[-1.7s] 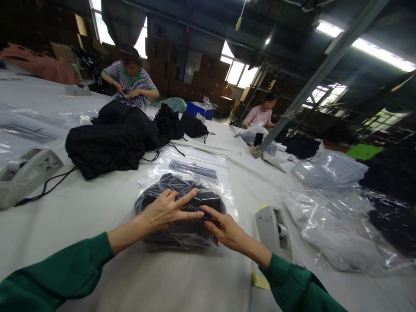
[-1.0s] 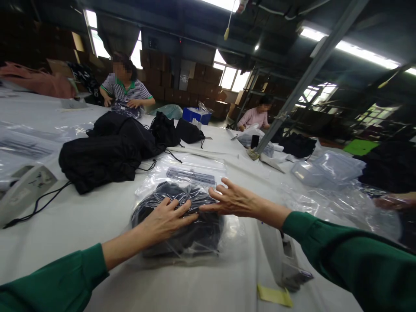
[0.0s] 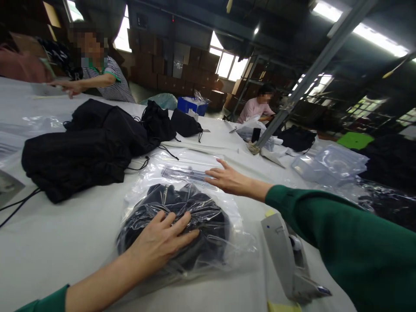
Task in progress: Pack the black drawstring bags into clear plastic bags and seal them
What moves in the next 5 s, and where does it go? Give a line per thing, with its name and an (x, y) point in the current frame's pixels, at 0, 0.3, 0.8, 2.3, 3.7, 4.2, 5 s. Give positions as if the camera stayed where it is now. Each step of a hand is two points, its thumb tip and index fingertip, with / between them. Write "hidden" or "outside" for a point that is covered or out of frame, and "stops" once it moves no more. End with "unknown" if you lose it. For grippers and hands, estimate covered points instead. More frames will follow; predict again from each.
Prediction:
black bag packed in clear plastic: (177, 230) (171, 235) (175, 237) (173, 235) (180, 245) (178, 245) (174, 247)
left hand: (181, 237)/(199, 230) (180, 236)/(198, 230) (142, 244)/(139, 247) (128, 236)/(124, 241) (141, 232)/(136, 233) unknown
right hand: (215, 185)/(206, 184) (201, 238)/(198, 218) (197, 237)/(193, 210) (170, 229)/(174, 221) (320, 281)/(315, 278) outside (229, 307)/(222, 304)

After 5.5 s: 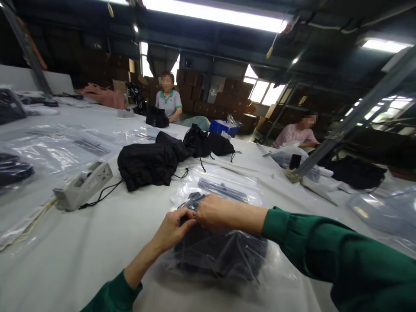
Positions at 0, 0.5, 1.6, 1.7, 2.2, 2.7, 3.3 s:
black bag packed in clear plastic: (220, 241) (201, 210) (219, 242) (218, 243) (222, 250) (223, 248) (217, 243)
left hand: (197, 224)/(196, 224) (199, 230)/(198, 214) (198, 228)/(195, 213) (197, 228)/(193, 214) (197, 228)/(191, 212) (191, 233)/(185, 207) (151, 245)/(146, 253)
right hand: (204, 224)/(203, 222) (210, 221)/(210, 220) (211, 220)/(209, 221) (222, 222)/(216, 219) (290, 270)/(283, 273) (283, 244)/(271, 247) (261, 240)/(254, 224)

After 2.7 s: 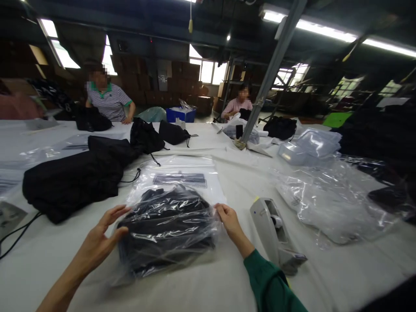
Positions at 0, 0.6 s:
left hand: (125, 236)/(118, 211) (86, 269)/(83, 280)
right hand: (221, 204)/(216, 209) (199, 210)/(195, 197)

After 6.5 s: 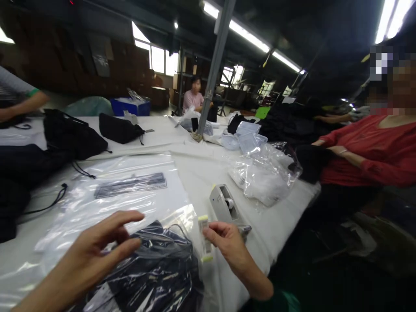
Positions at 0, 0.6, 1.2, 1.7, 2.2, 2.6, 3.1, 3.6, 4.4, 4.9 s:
yellow label backing strip: (205, 238) (169, 231) (159, 224) (159, 208) (154, 225) (156, 230) (161, 223) (182, 212) (195, 207) (192, 221)
white barcode sticker: (205, 231) (168, 220) (162, 214) (171, 202) (157, 217) (157, 218) (169, 215) (187, 209) (202, 210) (202, 216)
left hand: (129, 239)/(133, 216) (170, 212)/(170, 198) (159, 207)/(165, 207) (149, 215)/(148, 219) (159, 216)/(160, 205) (158, 208)/(156, 218) (167, 215)/(154, 226) (185, 212)/(176, 223) (191, 197)/(196, 195) (197, 224)/(204, 203)
right hand: (203, 228)/(200, 230) (169, 213)/(166, 216) (163, 210)/(163, 211) (169, 205)/(173, 204) (157, 214)/(159, 219) (157, 213)/(159, 217) (173, 212)/(170, 206) (193, 205)/(193, 211) (210, 209)/(208, 213) (207, 209)/(207, 214)

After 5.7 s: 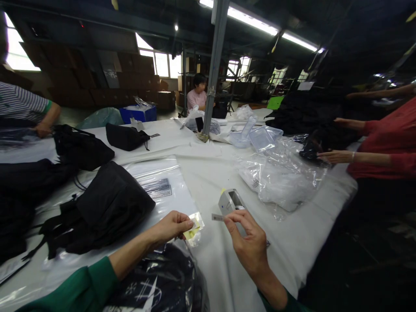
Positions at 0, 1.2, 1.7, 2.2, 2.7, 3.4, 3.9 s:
black bag packed in clear plastic: (159, 282) outside outside outside outside outside outside
yellow label backing strip: (192, 229) (213, 209) stops
white barcode sticker: (218, 218) (130, 247) (135, 223) (151, 229) (73, 288) (96, 294) (94, 293)
left hand: (200, 221)/(196, 230) outside/(96, 286) outside outside outside outside/(95, 299) outside/(96, 302)
right hand: (225, 216)/(223, 220) (137, 249)/(143, 240) (136, 239)/(146, 222) (151, 266)/(159, 232) (80, 278)/(95, 276) (107, 280)/(110, 284) (108, 270)/(112, 276)

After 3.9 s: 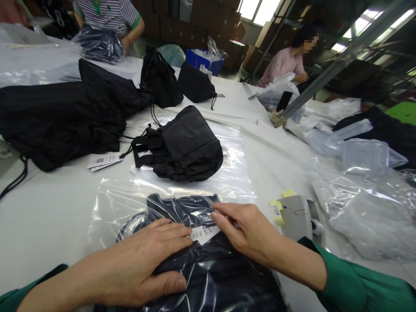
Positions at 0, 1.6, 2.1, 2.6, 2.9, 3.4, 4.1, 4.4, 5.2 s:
black drawstring bag with tags: (184, 146) (184, 146) (184, 146) (188, 148) (214, 168) (208, 272) (217, 268) (189, 293) outside

